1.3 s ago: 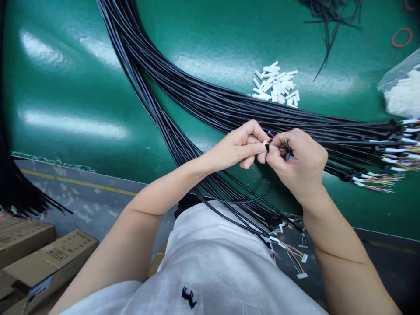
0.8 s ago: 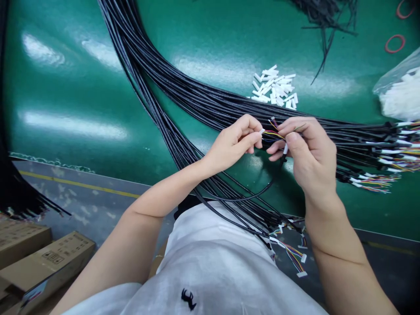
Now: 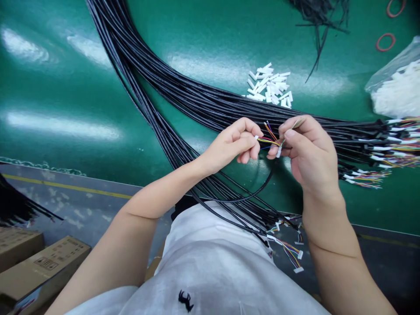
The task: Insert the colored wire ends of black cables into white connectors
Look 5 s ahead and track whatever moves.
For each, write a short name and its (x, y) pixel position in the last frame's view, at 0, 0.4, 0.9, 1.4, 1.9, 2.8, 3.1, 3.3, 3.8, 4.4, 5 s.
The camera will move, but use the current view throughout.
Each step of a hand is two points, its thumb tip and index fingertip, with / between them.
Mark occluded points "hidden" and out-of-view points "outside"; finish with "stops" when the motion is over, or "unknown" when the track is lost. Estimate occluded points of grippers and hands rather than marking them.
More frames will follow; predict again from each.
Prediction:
white connector: (257, 137) (259, 140) (253, 148) (270, 128) (264, 135) (263, 140) (263, 143) (265, 141) (270, 135) (263, 132) (259, 133)
left hand: (269, 134)/(257, 136) (267, 137)/(259, 139) (276, 132)/(264, 136) (276, 139)/(256, 144) (271, 130)/(260, 133) (273, 140)/(262, 136) (274, 146)/(262, 140) (271, 139)/(264, 138) (277, 137)/(257, 139) (274, 135)/(254, 139) (267, 127)/(258, 129)
right hand: (278, 130)/(281, 131) (271, 141)/(280, 140) (267, 146)/(274, 144) (272, 144)/(277, 143) (267, 145)/(266, 149) (271, 144)/(268, 150) (271, 145)/(268, 150) (271, 144)/(270, 149) (271, 144)/(273, 144) (271, 143)/(275, 140) (267, 148)/(275, 136)

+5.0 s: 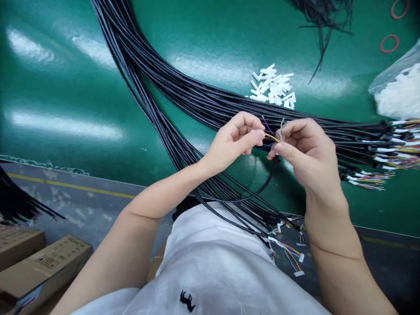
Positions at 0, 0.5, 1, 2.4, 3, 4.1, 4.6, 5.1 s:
white connector: (262, 134) (258, 144) (258, 143) (262, 136) (264, 133) (268, 138) stops
left hand: (271, 128)/(261, 130) (275, 147)/(266, 128) (273, 150)/(267, 131) (276, 142)/(262, 148) (278, 150)/(259, 147) (272, 137)/(274, 133) (275, 142)/(273, 137) (276, 143)/(271, 136)
right hand: (270, 149)/(279, 137) (295, 129)/(292, 137) (282, 140)/(292, 144) (284, 137)/(293, 134) (269, 145)/(267, 148) (282, 144)/(278, 151) (277, 143)/(274, 149) (274, 143)/(272, 145)

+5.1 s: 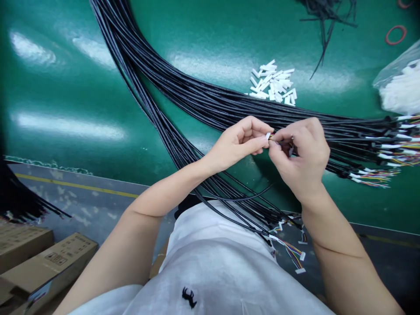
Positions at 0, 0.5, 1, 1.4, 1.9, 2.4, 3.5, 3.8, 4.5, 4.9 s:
white connector: (268, 136) (257, 131) (259, 133) (253, 152) (264, 129) (265, 135) (269, 131) (268, 135) stops
left hand: (275, 141)/(271, 134) (257, 131)/(267, 125) (267, 132)/(269, 130) (279, 136)/(272, 134) (278, 138)/(256, 142) (277, 144)/(263, 144) (274, 139)/(267, 130) (273, 136)/(274, 132) stops
right hand: (274, 141)/(272, 143) (284, 129)/(286, 134) (288, 127)/(288, 135) (267, 147)/(272, 152) (287, 129)/(291, 133) (267, 148)/(273, 141) (271, 144)/(272, 147) (275, 143)/(274, 148) (280, 142)/(274, 146) (281, 141)/(271, 144)

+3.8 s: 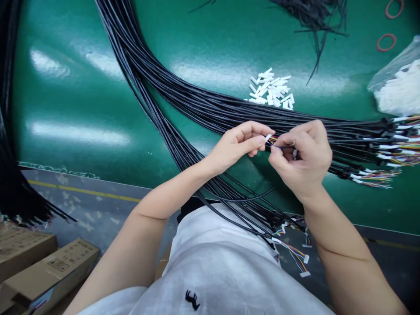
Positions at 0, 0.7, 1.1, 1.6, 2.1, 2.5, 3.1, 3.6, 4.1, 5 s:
left hand: (272, 138)/(273, 135) (273, 137)/(273, 137) (273, 140)/(271, 137) (276, 143)/(272, 139) (275, 140)/(272, 136) (268, 134)/(268, 138) (275, 143)/(271, 138) (271, 141)/(271, 134) (274, 146)/(269, 136) (271, 147)/(269, 138)

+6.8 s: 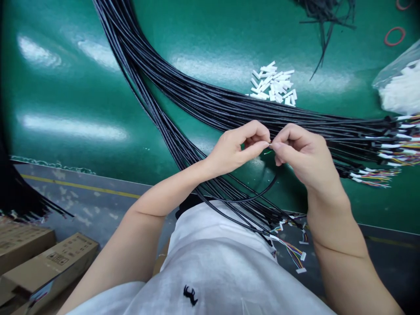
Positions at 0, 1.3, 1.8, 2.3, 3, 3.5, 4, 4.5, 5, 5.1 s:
white connector: hidden (267, 138) (268, 140) (262, 130) (265, 132) (267, 134) stops
left hand: (277, 146)/(266, 144) (274, 140)/(268, 133) (276, 147)/(266, 137) (267, 132)/(263, 126) (274, 142)/(263, 143) (275, 135)/(270, 129) (274, 137)/(270, 131) stops
right hand: (271, 146)/(275, 151) (279, 142)/(275, 147) (278, 143)/(273, 150) (276, 141)/(279, 142) (272, 144)/(271, 147) (273, 146)/(272, 148) (278, 143)/(275, 148) (281, 140)/(273, 146) stops

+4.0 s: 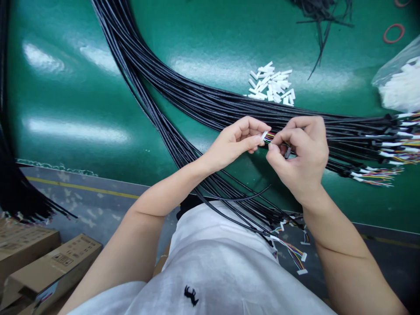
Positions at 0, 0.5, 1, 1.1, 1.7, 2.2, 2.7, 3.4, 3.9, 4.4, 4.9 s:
white connector: (264, 136) (264, 138) (264, 137) (265, 137) (265, 139) (265, 140) (267, 143) (331, 259) stops
black cable with colored wires: (255, 195) (254, 195) (254, 195) (254, 195) (253, 196) (253, 197) (256, 207) (254, 216) hidden hidden hidden
black cable with colored wires: hidden hidden hidden hidden hidden hidden hidden hidden (275, 168) (253, 187) (234, 197)
left hand: (271, 137)/(268, 131) (272, 135)/(269, 135) (272, 135)/(269, 132) (272, 137)/(269, 133) (272, 140)/(268, 136) (271, 142)/(269, 137) (271, 148)/(271, 138) (251, 137)/(254, 133) (248, 161)/(248, 157) (245, 188)/(244, 183) (270, 137)/(261, 144)
right hand: (276, 143)/(274, 148) (279, 140)/(271, 146) (278, 140)/(269, 147) (279, 141)/(270, 146) (276, 142)/(267, 149) (273, 144)/(267, 152) (276, 151)/(271, 149) (341, 210)/(336, 207) unknown

